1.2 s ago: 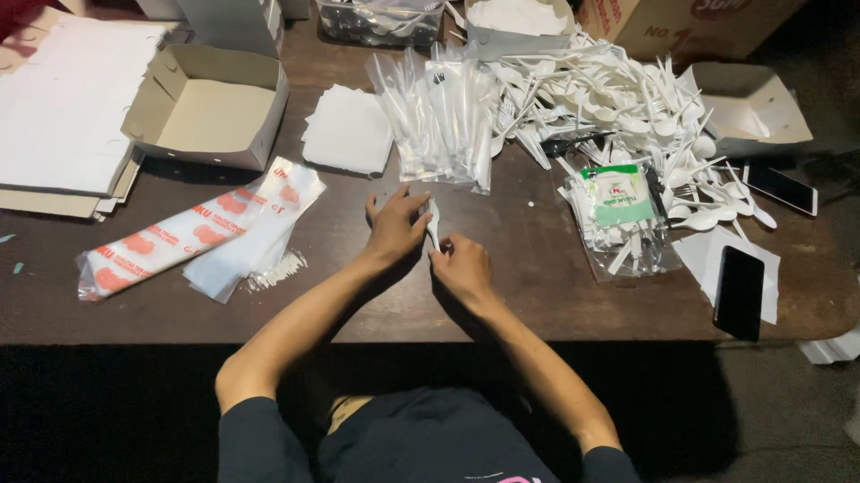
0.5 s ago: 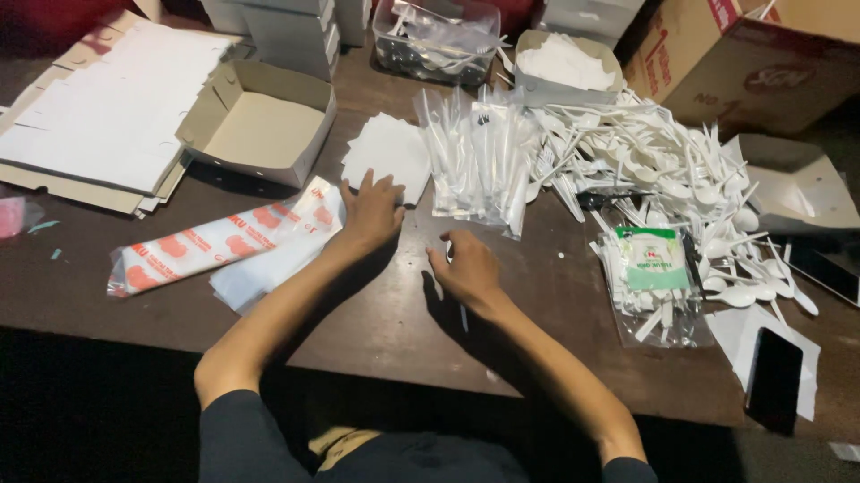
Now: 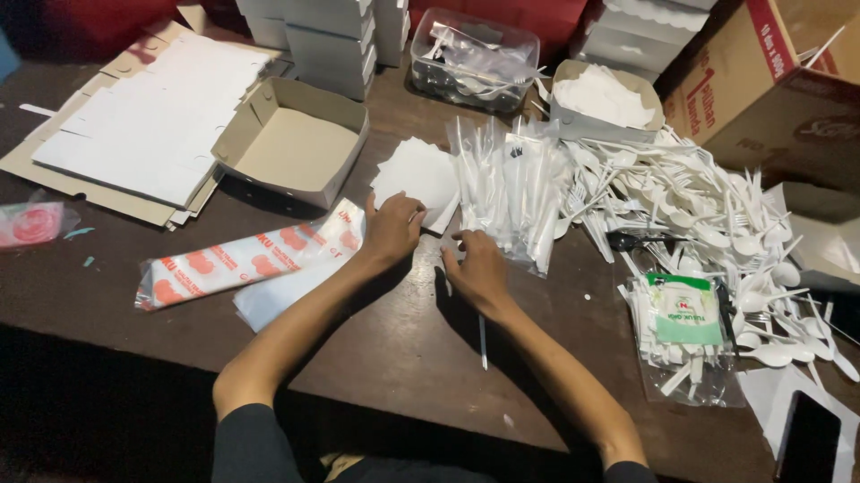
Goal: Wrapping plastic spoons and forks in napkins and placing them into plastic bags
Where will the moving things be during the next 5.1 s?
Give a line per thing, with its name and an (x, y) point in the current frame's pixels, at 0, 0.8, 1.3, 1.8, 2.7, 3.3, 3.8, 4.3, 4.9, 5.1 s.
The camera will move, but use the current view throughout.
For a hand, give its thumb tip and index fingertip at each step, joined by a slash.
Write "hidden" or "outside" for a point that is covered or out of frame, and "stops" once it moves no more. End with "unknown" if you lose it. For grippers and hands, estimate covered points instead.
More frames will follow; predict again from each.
white plastic spoon: (482, 335) (482, 335) (482, 335) (482, 335) (494, 331) (548, 349) (544, 345) (540, 349) stops
white paper napkin: (418, 180) (460, 201) (521, 244) (598, 330) (537, 342) (530, 356) stops
left hand: (424, 213)/(423, 212) (439, 185)/(417, 179) (485, 215)/(488, 205) (614, 308)/(617, 301) (483, 285)/(479, 270) (529, 295)/(520, 284) (529, 301)/(530, 287) (524, 306)/(521, 293) (517, 312)/(521, 300) (518, 312)/(520, 302)
right hand: (443, 250)/(453, 239) (494, 216)/(474, 200) (570, 270)/(557, 256) (627, 330)/(643, 301) (568, 324)/(568, 308) (551, 331)/(559, 313) (534, 342)/(537, 329) (527, 345)/(531, 337) (531, 343)/(534, 337) (561, 331)/(585, 311)

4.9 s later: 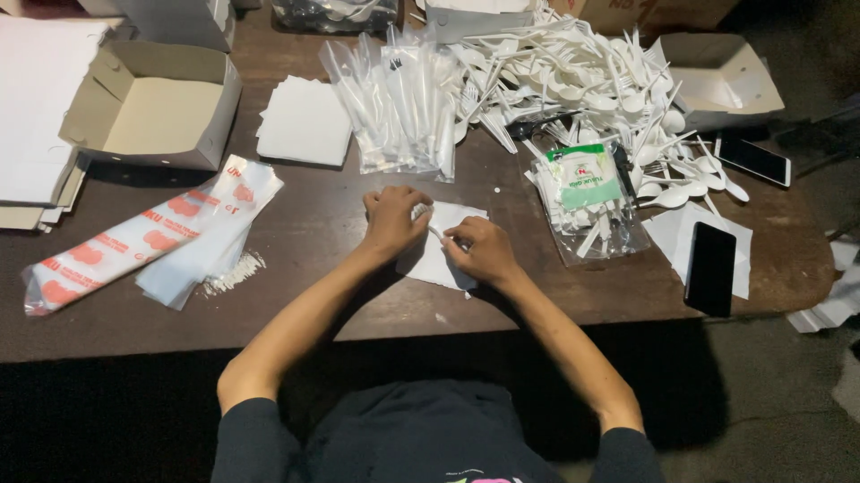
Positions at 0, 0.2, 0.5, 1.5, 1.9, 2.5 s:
white paper napkin: (442, 250) (442, 250) (446, 248) (425, 254) (432, 254) (437, 256)
left hand: (427, 217)/(429, 205) (429, 217)/(429, 207) (429, 217)/(430, 207) (437, 211)/(426, 210) (429, 227)/(429, 205) (433, 234)/(443, 211)
right hand: (444, 240)/(445, 235) (471, 223)/(491, 199) (470, 227)/(478, 223) (431, 252)/(432, 246) (438, 240)/(441, 234) (448, 237)/(452, 232)

